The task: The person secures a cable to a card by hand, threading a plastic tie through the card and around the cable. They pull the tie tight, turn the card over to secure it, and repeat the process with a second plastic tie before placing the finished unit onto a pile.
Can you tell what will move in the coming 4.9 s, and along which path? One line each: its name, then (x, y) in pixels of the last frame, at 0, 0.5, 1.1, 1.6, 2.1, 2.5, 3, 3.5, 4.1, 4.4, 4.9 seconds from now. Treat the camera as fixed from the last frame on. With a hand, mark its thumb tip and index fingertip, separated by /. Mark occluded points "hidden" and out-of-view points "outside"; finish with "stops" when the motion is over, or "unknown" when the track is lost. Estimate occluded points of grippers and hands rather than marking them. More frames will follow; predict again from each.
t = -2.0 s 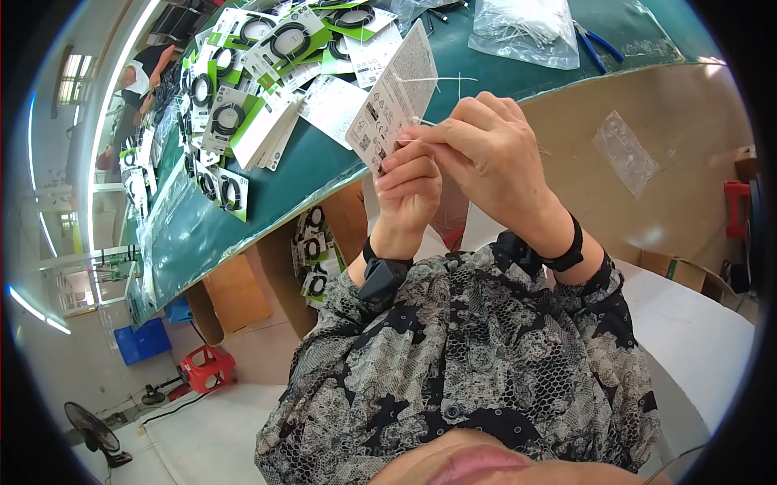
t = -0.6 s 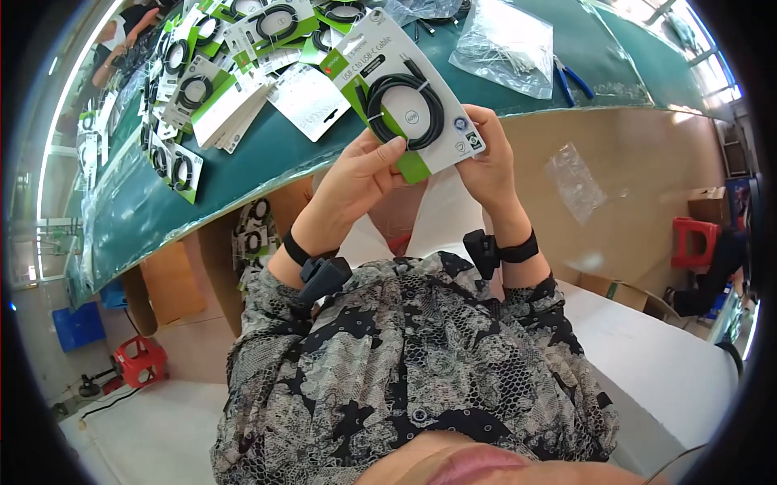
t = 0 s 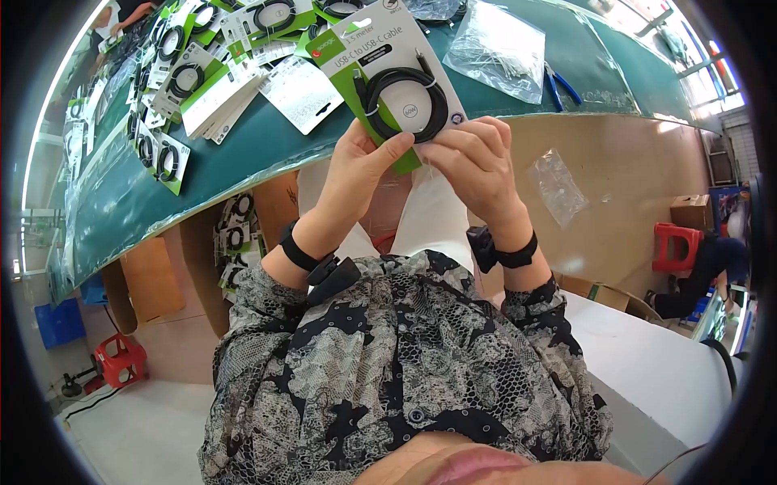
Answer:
green and white card with attached black cable: (388, 87) (457, 172) (477, 212) (479, 225) (482, 224) (482, 193) (405, 86) (398, 93) (424, 102) (391, 91) (403, 111)
white plastic zip tie: (419, 155) (422, 119) hidden hidden hidden hidden (430, 152) (421, 147) (415, 153) (416, 159) (420, 169)
left hand: (406, 133)/(400, 112) (418, 170)/(408, 143) (426, 179)/(418, 153) (428, 186)/(414, 165) (429, 190)/(418, 164) (418, 172)/(414, 151) (408, 147)/(401, 125) (402, 146)/(393, 128) (409, 160)/(396, 144) (397, 156)/(388, 135) (402, 172)/(399, 138)
right hand: (448, 154)/(440, 139) (430, 162)/(435, 145) (481, 190)/(450, 176) (500, 199)/(456, 196) (436, 141)/(398, 137) (438, 181)/(406, 173) (454, 151)/(463, 141) (443, 159)/(437, 149) (435, 161)/(431, 152) (459, 143)/(463, 132) (423, 152)/(436, 115)

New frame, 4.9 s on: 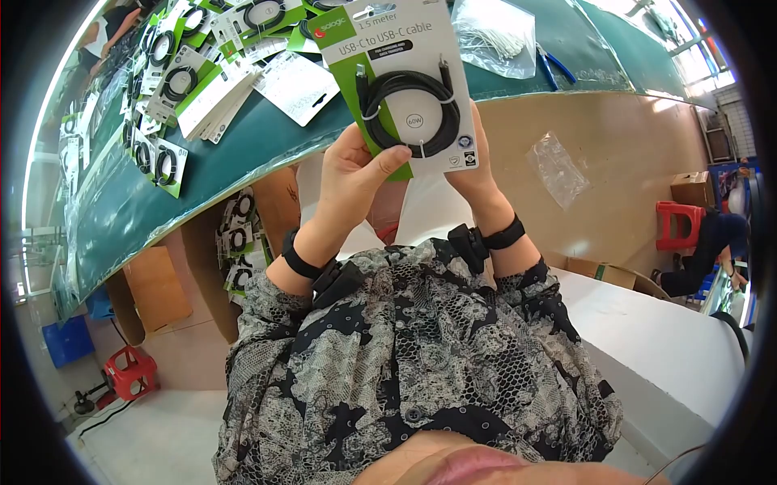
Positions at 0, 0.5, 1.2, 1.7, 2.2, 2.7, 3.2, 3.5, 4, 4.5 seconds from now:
green and white card with attached black cable: (401, 92) (394, 89) (384, 91) (413, 123) (420, 129) (414, 124) (395, 105) (393, 97) (388, 97) (359, 84)
white plastic zip tie: (421, 150) (415, 141) (395, 133) (417, 160) (420, 166) (425, 160) (409, 140) (409, 129) (404, 121) hidden
left hand: (404, 151)/(398, 119) (401, 138)/(396, 114) (383, 128)/(378, 107) (392, 146)/(391, 127) (398, 146)/(401, 131) (408, 149)/(404, 132) (387, 125)/(388, 112) (387, 117)/(386, 103) (380, 111)/(379, 95) (325, 82)/(330, 75)
right hand: (423, 133)/(433, 96) (421, 139)/(422, 115) (437, 96)/(433, 82) (416, 108)/(410, 95) (417, 116)/(416, 112) (404, 119)/(408, 104) (456, 92)/(444, 86) (437, 86)/(408, 87) (433, 83)/(411, 84) (425, 48)/(421, 48)

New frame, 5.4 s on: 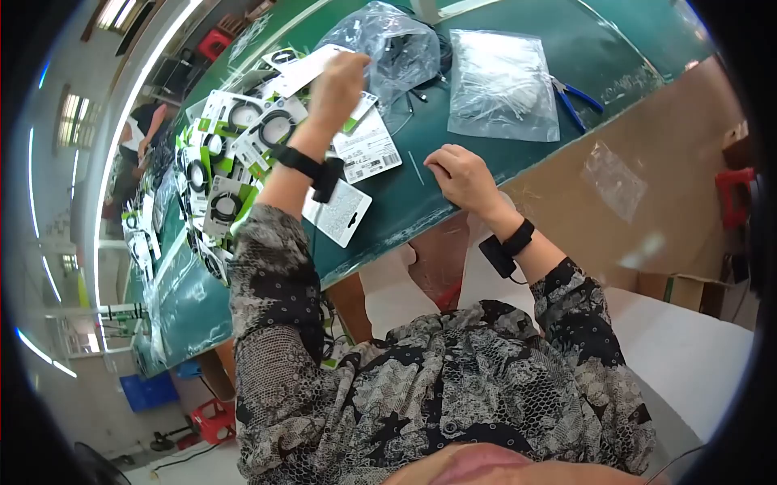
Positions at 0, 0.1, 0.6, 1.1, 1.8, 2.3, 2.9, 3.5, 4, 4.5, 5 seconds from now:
coiled black USB cable: (419, 73) (419, 73) (419, 73) (401, 102) (386, 232) (399, 263) (412, 256) (420, 256) (422, 267) (422, 276) (414, 274)
crumpled clear plastic cable bag: (386, 48) (386, 48) (378, 37) (374, 70) (374, 70) (374, 70) (374, 70) hidden hidden hidden hidden
left hand: (363, 74)/(368, 56) (401, 107)/(414, 93) (401, 90)/(394, 74) (373, 91)/(377, 93) (405, 241)/(418, 224) (378, 260)/(396, 264) (388, 253)/(405, 262) (380, 251)/(414, 252) (394, 255)/(421, 262) (393, 259)/(416, 276) (392, 260)/(408, 274)
right hand: (436, 163)/(434, 162) (436, 163)/(436, 163) (439, 164)/(437, 163) (455, 141)/(448, 139) (418, 226)/(406, 223) (441, 231)/(430, 217) (439, 227)/(435, 230) (459, 223)/(449, 236) (456, 238)/(451, 247) (457, 244)/(450, 256) (460, 234)/(466, 225)

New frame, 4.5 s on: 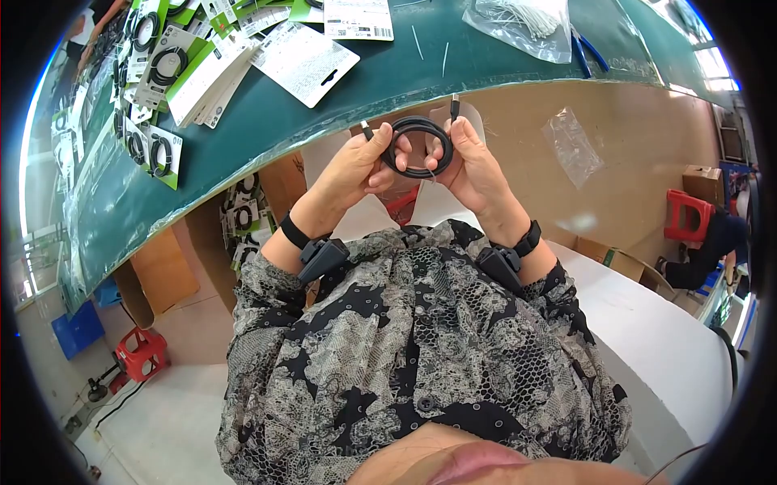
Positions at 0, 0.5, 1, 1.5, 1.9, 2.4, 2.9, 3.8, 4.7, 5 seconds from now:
coiled black USB cable: (418, 148) (411, 141) (416, 145) (413, 147) (428, 164) (433, 179) (428, 175) (420, 156) (425, 172) (420, 178)
left hand: (384, 122)/(404, 150) (381, 124)/(395, 146) (391, 132)/(409, 154) (384, 135)/(405, 154) (395, 141)/(420, 160) (410, 157)/(421, 179) (403, 158)/(424, 174) (396, 150)/(408, 157) (397, 184)/(414, 182) (397, 176)/(417, 185)
right hand: (463, 122)/(451, 135) (469, 112)/(473, 108) (447, 136)/(444, 122) (497, 122)/(497, 110) (465, 148)/(447, 163) (463, 152)/(454, 176) (445, 158)/(437, 169) (464, 152)/(435, 137) (454, 164)/(443, 177) (450, 169)/(439, 183)

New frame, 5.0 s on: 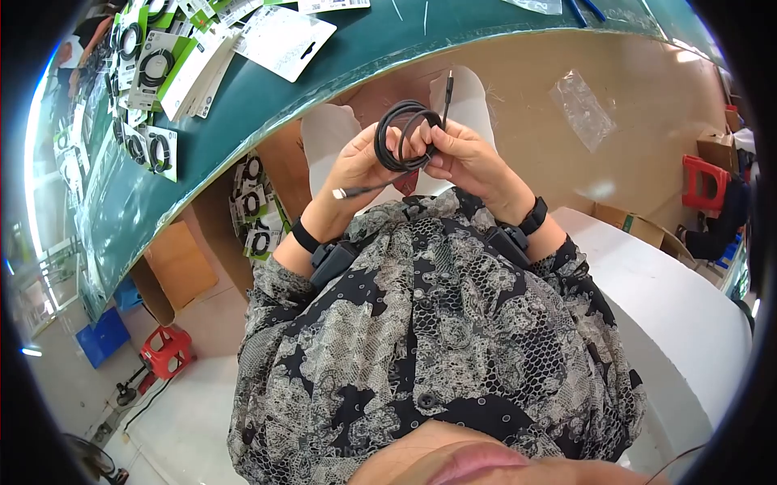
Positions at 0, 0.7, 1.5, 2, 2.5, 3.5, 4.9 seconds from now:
coiled black USB cable: (407, 136) (419, 109) (410, 140) (405, 119) (435, 54) (432, 30) (393, 40)
green and white packaging card: (188, 75) (188, 75) (188, 75) (188, 75) (188, 75) (161, 63) (391, 38)
left hand: (380, 135)/(404, 143) (402, 148)/(416, 147) (392, 122)/(393, 151) (384, 95)/(392, 119) (191, 91)/(187, 85) (146, 102)/(143, 90) (385, 66)/(395, 59)
right hand: (438, 124)/(428, 139) (444, 107)/(430, 115) (428, 131)/(421, 129) (430, 118)/(420, 128) (451, 67)/(443, 64) (448, 50)/(434, 40) (412, 60)/(416, 53)

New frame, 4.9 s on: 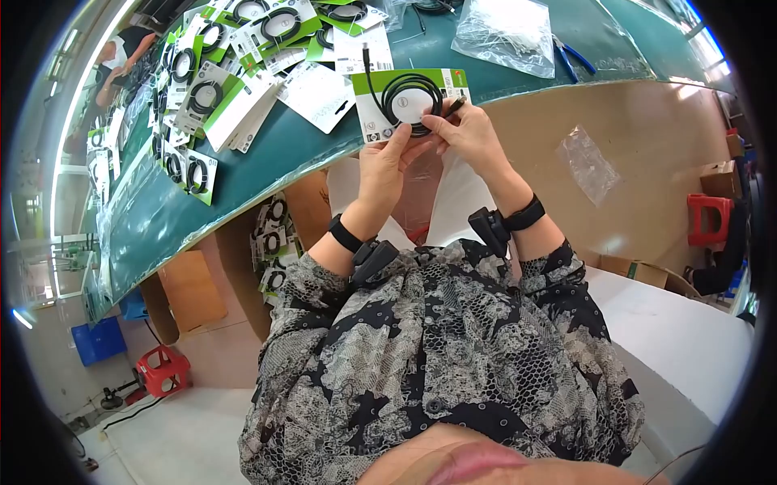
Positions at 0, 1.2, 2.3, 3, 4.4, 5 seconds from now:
coiled black USB cable: (412, 104) (407, 125) (391, 103) (373, 86) (375, 93) hidden
green and white packaging card: (410, 103) (425, 127) (418, 108) (410, 76) (412, 75) (317, 89)
left hand: (404, 126)/(413, 121) (413, 147)/(416, 134) (392, 124)/(389, 113) (364, 103)/(378, 101) (368, 111)/(386, 106) (337, 125)/(347, 116)
right hand: (426, 122)/(430, 116) (432, 151)/(425, 140) (494, 40)/(490, 38) (439, 117)/(436, 114) (419, 130)/(422, 125) (390, 138)/(381, 130)

